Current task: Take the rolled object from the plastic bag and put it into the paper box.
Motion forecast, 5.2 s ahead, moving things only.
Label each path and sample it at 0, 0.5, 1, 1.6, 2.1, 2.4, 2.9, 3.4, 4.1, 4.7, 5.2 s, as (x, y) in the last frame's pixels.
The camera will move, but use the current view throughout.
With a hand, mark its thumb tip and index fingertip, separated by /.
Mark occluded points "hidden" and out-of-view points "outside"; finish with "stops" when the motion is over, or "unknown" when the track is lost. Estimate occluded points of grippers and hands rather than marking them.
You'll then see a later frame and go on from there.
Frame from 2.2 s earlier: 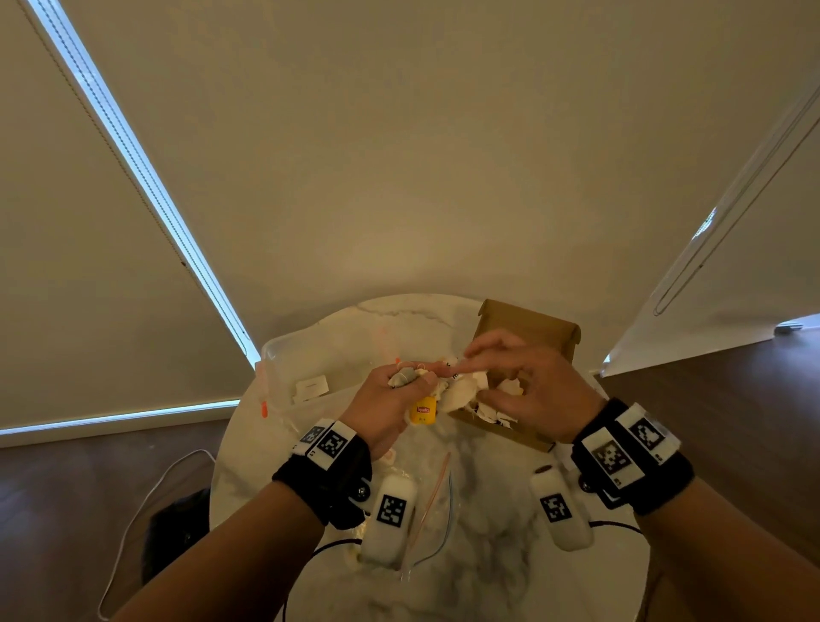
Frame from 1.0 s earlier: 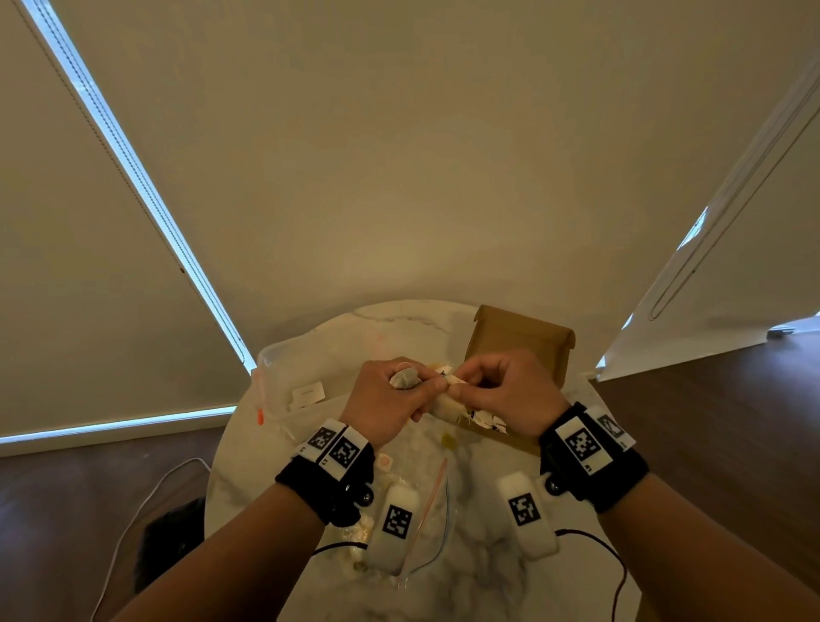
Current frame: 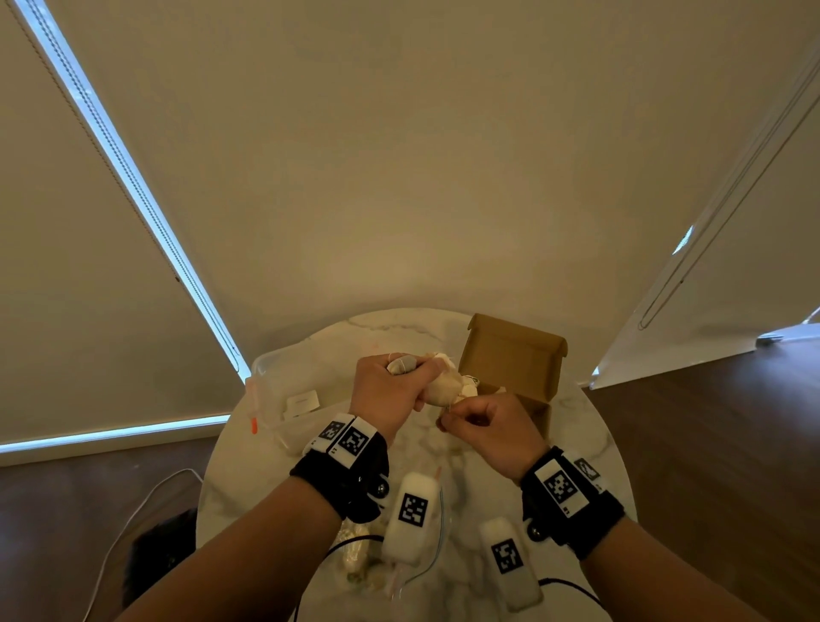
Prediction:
white tea bag with small yellow tag: (443, 385) (441, 357) (447, 362) (454, 396) (452, 397) (454, 399) (453, 397) (454, 395) (457, 390) stops
rolled tea bag with yellow Lipton tag: (402, 365) (397, 345) (392, 353) (398, 381) (400, 380) (403, 381) (400, 377) (402, 374) (409, 379) stops
left hand: (440, 361)/(436, 370) (433, 339)/(432, 350) (430, 345)/(434, 356) (439, 380)/(438, 390) (438, 379)/(438, 388) (442, 381)/(440, 391) (446, 378)/(443, 389) (448, 375)/(448, 383) stops
right hand: (443, 417)/(439, 423) (441, 433)/(427, 431) (452, 424)/(445, 411) (470, 372)/(462, 363) (461, 374)/(456, 369) (472, 378)/(463, 371) (471, 391)/(463, 383) (473, 389)/(466, 376) (468, 391)/(467, 362) (467, 389)/(467, 373) (467, 388)/(471, 379)

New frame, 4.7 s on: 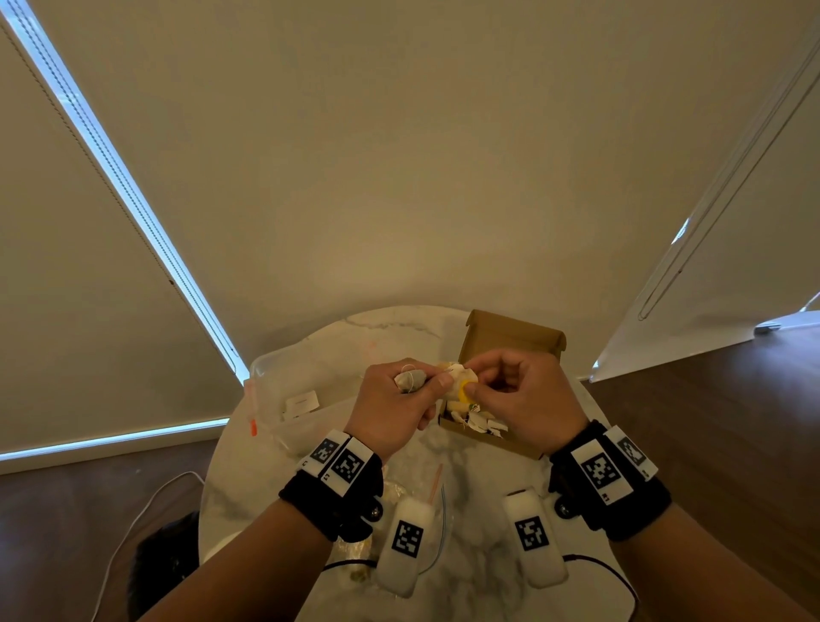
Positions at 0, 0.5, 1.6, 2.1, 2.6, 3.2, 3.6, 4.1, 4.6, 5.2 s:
white tea bag with small yellow tag: (459, 387) (459, 386) (466, 381) (503, 397) (491, 417) hidden hidden hidden hidden hidden
rolled tea bag with yellow Lipton tag: (410, 380) (407, 380) (424, 388) (390, 417) (389, 425) (414, 402) (433, 384) (442, 415) (443, 405) (471, 416)
left hand: (445, 375)/(445, 383) (447, 376)/(449, 382) (466, 394)/(459, 391) (418, 413)/(416, 419) (393, 424)/(404, 412) (408, 384)/(430, 387) (418, 385)/(434, 382) (421, 389)/(429, 382) (434, 389)/(441, 380) (401, 383)/(396, 369)
right hand: (466, 385)/(466, 369) (466, 384)/(470, 375) (471, 372)/(467, 359) (512, 403)/(517, 400) (497, 403)/(494, 401) (415, 432)/(410, 399) (444, 356)/(441, 362) (458, 393)/(451, 393) (453, 391)/(447, 388) (487, 403)/(478, 392)

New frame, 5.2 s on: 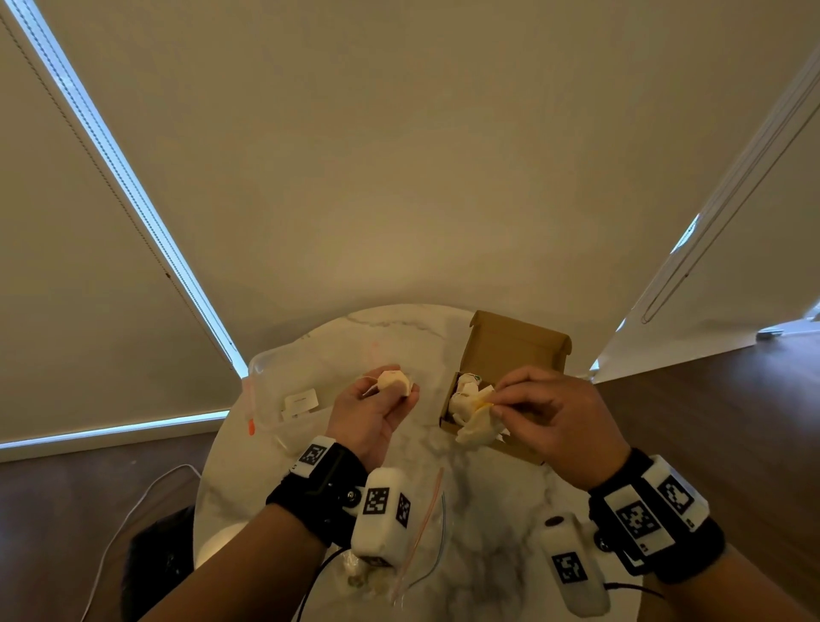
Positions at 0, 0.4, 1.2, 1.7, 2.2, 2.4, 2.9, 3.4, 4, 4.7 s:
rolled tea bag with yellow Lipton tag: (478, 425) (489, 405) (451, 419) (490, 395) (523, 432) (519, 437) hidden hidden hidden hidden
clear plastic zip bag: (397, 539) (397, 539) (397, 539) (397, 539) (397, 539) (397, 539) (383, 513) (386, 522) (383, 527) (408, 530)
brown rolled tea bag: hidden hidden hidden hidden hidden hidden hidden hidden (383, 549) (464, 415)
white tea bag with green tag: hidden hidden hidden hidden hidden hidden hidden hidden (385, 512) (446, 422)
left hand: (404, 386)/(399, 372) (424, 401)/(424, 396) (459, 414)/(447, 404) (472, 410)/(459, 379) (387, 465)/(385, 456) (394, 478)/(394, 469) (410, 579)/(418, 543) (358, 546)/(373, 506) (363, 552)/(366, 511) (396, 419)/(419, 427)
right hand: (495, 411)/(485, 401) (501, 386)/(494, 366) (457, 414)/(453, 395) (500, 379)/(496, 375) (521, 438)/(521, 442) (531, 441)/(523, 440) (500, 497)/(492, 497) (417, 542)/(403, 527) (382, 557)/(382, 547) (444, 441)/(433, 420)

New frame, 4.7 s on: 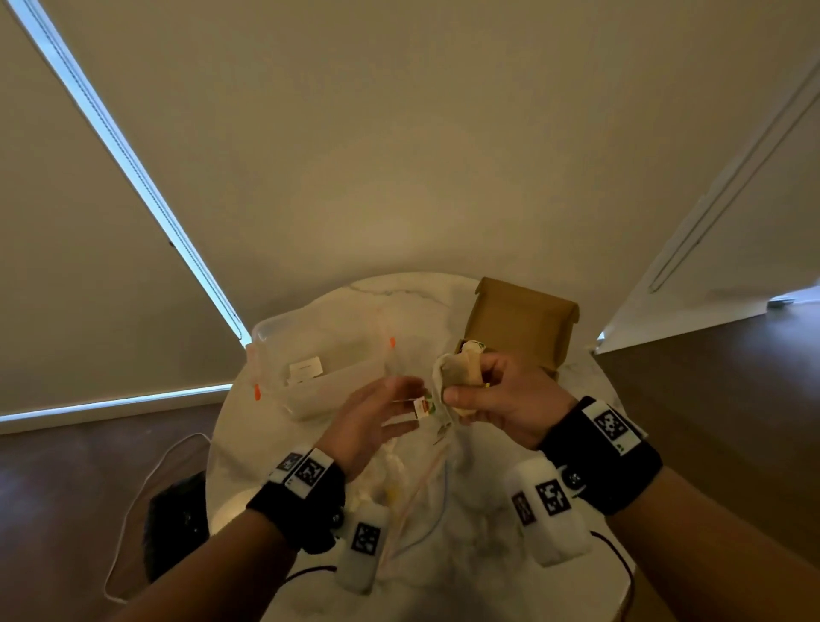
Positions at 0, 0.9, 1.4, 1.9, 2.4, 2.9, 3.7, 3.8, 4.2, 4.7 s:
brown rolled tea bag: (466, 375) (430, 394) (423, 380) (472, 339) (435, 413) (433, 429) (525, 363) (523, 384) (524, 394) hidden
white tea bag with green tag: (448, 381) (421, 406) (415, 395) (413, 384) (446, 425) (452, 437) (417, 397) (416, 399) (412, 408) (431, 404)
left hand: (398, 381)/(421, 389) (414, 373)/(448, 388) (395, 352)/(445, 372) (393, 355)/(430, 368) (407, 351)/(460, 402) (401, 336)/(476, 402) (419, 386)/(429, 393) (419, 388)/(428, 394) (416, 399)/(428, 405) (410, 376)/(442, 395)
right hand: (446, 400)/(435, 380) (428, 406)/(433, 381) (435, 399)/(443, 385) (486, 349)/(482, 340) (448, 398)/(431, 398) (438, 413)/(421, 396) (532, 354)/(523, 347) (532, 377)/(527, 375) (530, 395)/(528, 400) (493, 370)/(487, 368)

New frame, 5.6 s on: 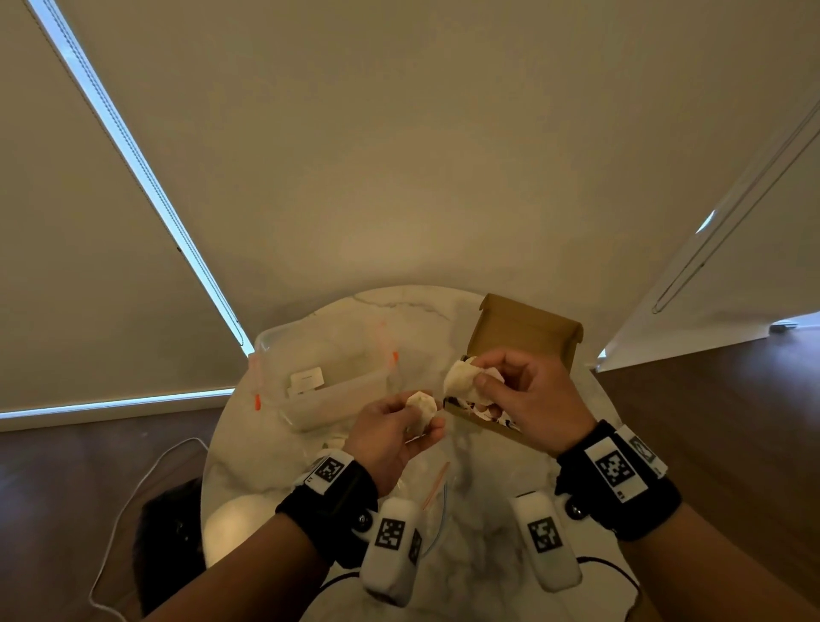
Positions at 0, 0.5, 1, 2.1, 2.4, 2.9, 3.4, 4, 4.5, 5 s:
white tea bag with green tag: (466, 381) (464, 414) (451, 413) (449, 395) (436, 364) (430, 345) (444, 340) (456, 358) (459, 403) (449, 395)
small white rolled tea bag: (420, 410) (413, 403) (401, 402) (408, 383) (396, 360) (391, 344) (396, 347) (404, 351) hidden hidden
left hand: (422, 414)/(433, 399) (455, 397)/(448, 405) (440, 402)/(438, 409) (444, 380)/(446, 383) (427, 348)/(430, 357) (424, 330)/(425, 335) (431, 326)/(435, 329) (440, 343)/(450, 347) (448, 384)/(458, 390) (444, 388)/(445, 396)
right hand: (476, 380)/(469, 375) (455, 414)/(452, 405) (475, 421)/(481, 416) (455, 386)/(453, 392) (480, 412)/(461, 390) (479, 444)/(461, 418) (452, 440)/(449, 437) (447, 416)/(437, 434) (462, 380)/(459, 371) (467, 370)/(463, 368)

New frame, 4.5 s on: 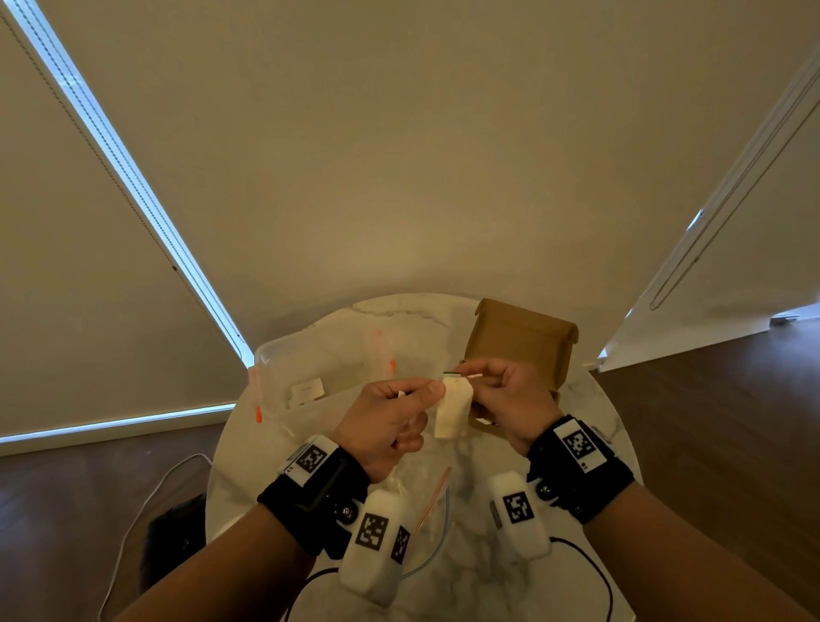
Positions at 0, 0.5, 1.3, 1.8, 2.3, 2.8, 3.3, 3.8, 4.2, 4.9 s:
white tea bag with green tag: (452, 407) (442, 399) (446, 391) (448, 388) (452, 390) (456, 389) (464, 392) (462, 399) (459, 393) (467, 397)
small white rolled tea bag: hidden hidden (399, 390) (399, 388) (409, 405) (412, 406) (416, 402) (419, 399) (422, 396) (442, 383)
left hand: (440, 388)/(451, 393) (437, 392)/(438, 400) (436, 382)/(445, 387) (437, 379)/(445, 385) (447, 398)/(452, 400) (451, 399)/(452, 405) (428, 380)/(440, 380) (425, 357)/(454, 382) (407, 357)/(447, 369) (437, 385)/(436, 376)
right hand: (455, 384)/(452, 375) (458, 374)/(454, 371) (472, 387)/(463, 370) (462, 386)/(461, 378) (466, 389)/(473, 383) (462, 384)/(464, 377) (469, 384)/(472, 381) (463, 381)/(478, 373) (428, 394)/(432, 386) (476, 387)/(476, 382)

